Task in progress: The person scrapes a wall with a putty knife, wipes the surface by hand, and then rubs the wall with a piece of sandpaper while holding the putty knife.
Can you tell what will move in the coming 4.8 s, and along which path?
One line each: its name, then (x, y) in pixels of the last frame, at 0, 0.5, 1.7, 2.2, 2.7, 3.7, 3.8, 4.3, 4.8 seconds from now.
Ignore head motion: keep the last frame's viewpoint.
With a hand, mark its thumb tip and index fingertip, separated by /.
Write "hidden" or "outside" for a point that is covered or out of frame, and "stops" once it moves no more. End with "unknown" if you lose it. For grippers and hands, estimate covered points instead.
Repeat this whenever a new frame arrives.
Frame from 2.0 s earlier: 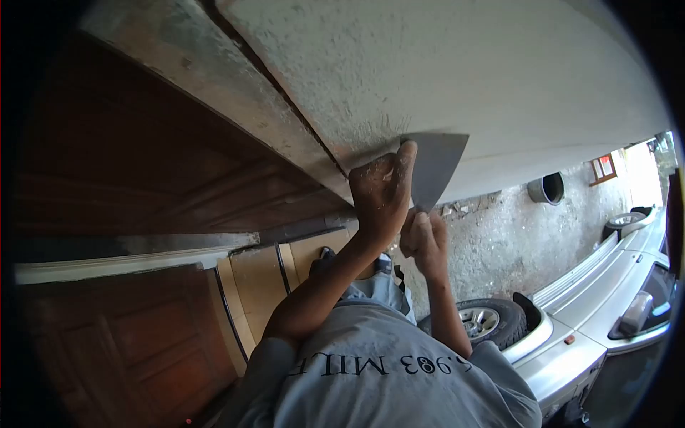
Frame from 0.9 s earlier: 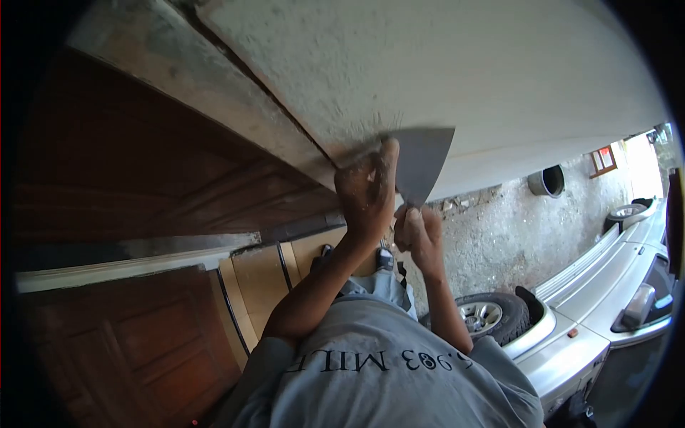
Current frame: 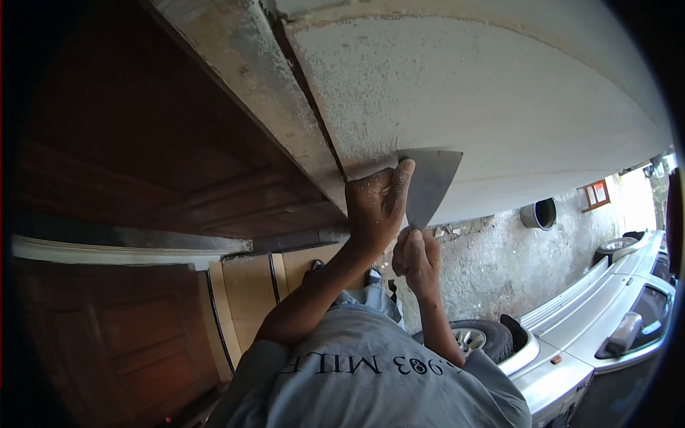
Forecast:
wide metal putty knife: (428, 190) (428, 192) (433, 186) (481, 204) (483, 262) (425, 334) (414, 350) (403, 349) (320, 338)
left hand: (408, 163)/(399, 193) (409, 163)/(400, 196) (407, 160)/(397, 199) (394, 157)/(380, 43) (378, 247)/(389, 235) (325, 299)/(333, 288) (287, 328)/(288, 317) (276, 346)/(274, 344) (305, 328)/(321, 318)
right hand: (415, 229)/(402, 245) (414, 231)/(401, 247) (417, 230)/(405, 247) (462, 241)/(456, 241) (464, 289)/(457, 296) (412, 346)/(409, 350) (402, 357)/(400, 363) (394, 364)/(399, 366) (324, 370)/(335, 357)

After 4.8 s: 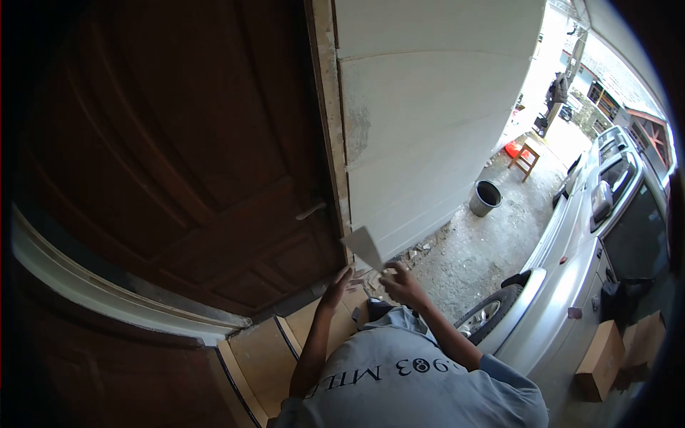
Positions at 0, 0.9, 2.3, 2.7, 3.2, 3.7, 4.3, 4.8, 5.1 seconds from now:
wide metal putty knife: (365, 249) (296, 353) (395, 207) (375, 147) (376, 126) stops
left hand: (348, 269)/(356, 267) (304, 340)/(311, 344) (402, 218)/(406, 217) (364, 139)/(369, 146) (364, 111)/(365, 124) (364, 114)/(367, 129) stops
right hand: (380, 279)/(383, 270) (245, 284)/(232, 273) (411, 242)/(402, 239) (387, 176)/(376, 170) (382, 154)/(384, 142) stops

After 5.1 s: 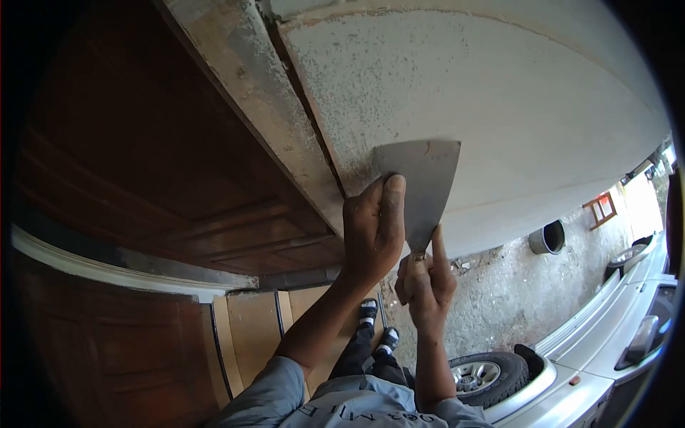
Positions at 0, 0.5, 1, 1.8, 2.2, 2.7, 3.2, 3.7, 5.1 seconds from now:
wide metal putty knife: (423, 197) (420, 202) (418, 210) (422, 204) (423, 212) (422, 210) (419, 210) (411, 210) (396, 214)
left hand: (395, 178)/(397, 212) (394, 180)/(396, 213) (392, 189)/(393, 219) (399, 185)/(396, 216) (398, 189)/(398, 223) (399, 188)/(398, 219) (394, 183)/(395, 217) (385, 184)/(386, 216) (367, 197)/(373, 223)
right hand: (416, 267)/(430, 231) (412, 269)/(429, 232) (413, 273)/(428, 237) (420, 270)/(432, 234) (418, 273)/(433, 237) (417, 276)/(431, 241) (415, 280)/(429, 243) (408, 276)/(422, 238) (390, 280)/(406, 245)

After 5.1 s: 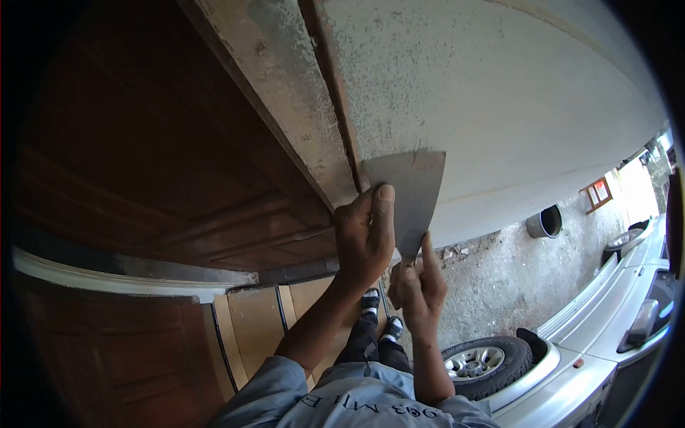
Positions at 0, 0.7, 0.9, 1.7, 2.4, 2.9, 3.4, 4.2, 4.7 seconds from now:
wide metal putty knife: (411, 204) (412, 203) (412, 201) (411, 206) (413, 194) (419, 188) (424, 175) (419, 194) (418, 197)
left hand: (384, 187)/(389, 215) (385, 186)/(388, 215) (385, 189)/(385, 216) (385, 181)/(388, 209) (384, 177)/(389, 205) (389, 168)/(394, 200) (390, 154)/(393, 189) (394, 166)/(397, 193) (393, 171)/(395, 200)
right hand: (406, 272)/(420, 235) (406, 270)/(422, 233) (406, 267)/(422, 230) (407, 273)/(422, 235) (408, 271)/(424, 229) (415, 268)/(431, 224) (417, 271)/(433, 224) (415, 270)/(429, 226) (417, 275)/(429, 233)

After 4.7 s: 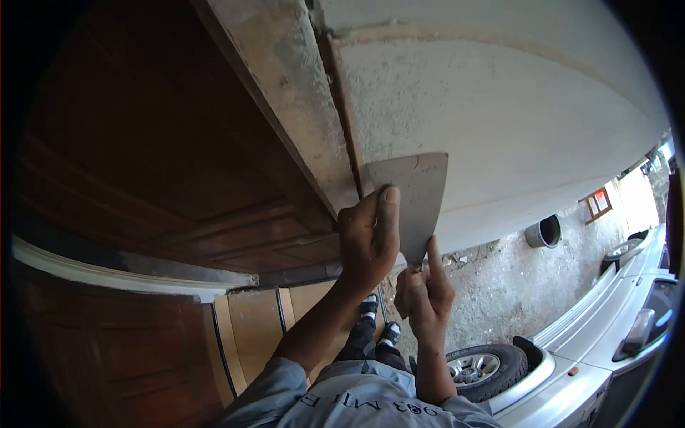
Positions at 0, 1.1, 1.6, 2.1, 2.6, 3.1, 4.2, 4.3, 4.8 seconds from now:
wide metal putty knife: (415, 209) (420, 201) (422, 209) (416, 213) (415, 216) (415, 218) (414, 207) (415, 197) (426, 192)
left hand: (393, 186)/(394, 211) (397, 179)/(398, 205) (400, 182)/(400, 211) (396, 188)/(395, 211) (393, 191)/(395, 215) (395, 195)/(394, 219) (389, 188)/(390, 214) (388, 182)/(389, 212) (402, 171)/(402, 204)
right hand: (412, 279)/(425, 242) (417, 274)/(432, 232) (420, 276)/(433, 237) (412, 277)/(424, 241) (412, 277)/(422, 243) (410, 279)/(423, 244) (409, 273)/(423, 236) (409, 274)/(424, 235) (420, 269)/(435, 228)

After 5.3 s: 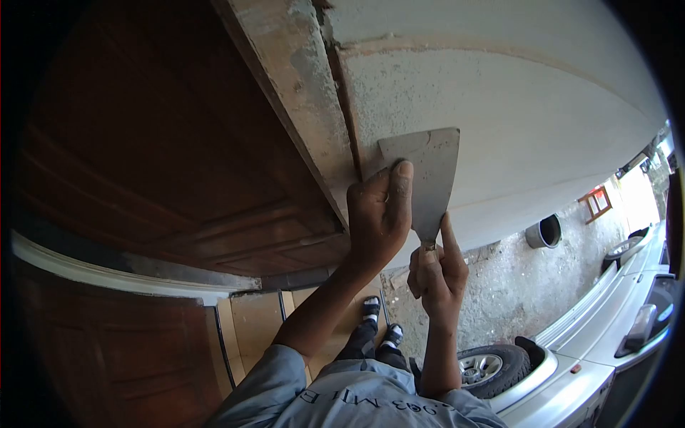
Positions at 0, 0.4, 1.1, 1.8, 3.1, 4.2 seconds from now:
wide metal putty knife: (427, 185) (424, 200) (426, 189) (426, 191) (429, 190) (478, 297)
left hand: (404, 168)/(402, 198) (404, 174)/(402, 203) (403, 167)/(403, 199) (405, 165)/(402, 197) (406, 163)/(405, 201) (402, 231)/(432, 189)
right hand: (428, 254)/(440, 216) (419, 268)/(431, 232) (423, 262)/(435, 225) (421, 258)/(434, 223) (430, 266)/(440, 226) (466, 329)/(481, 311)

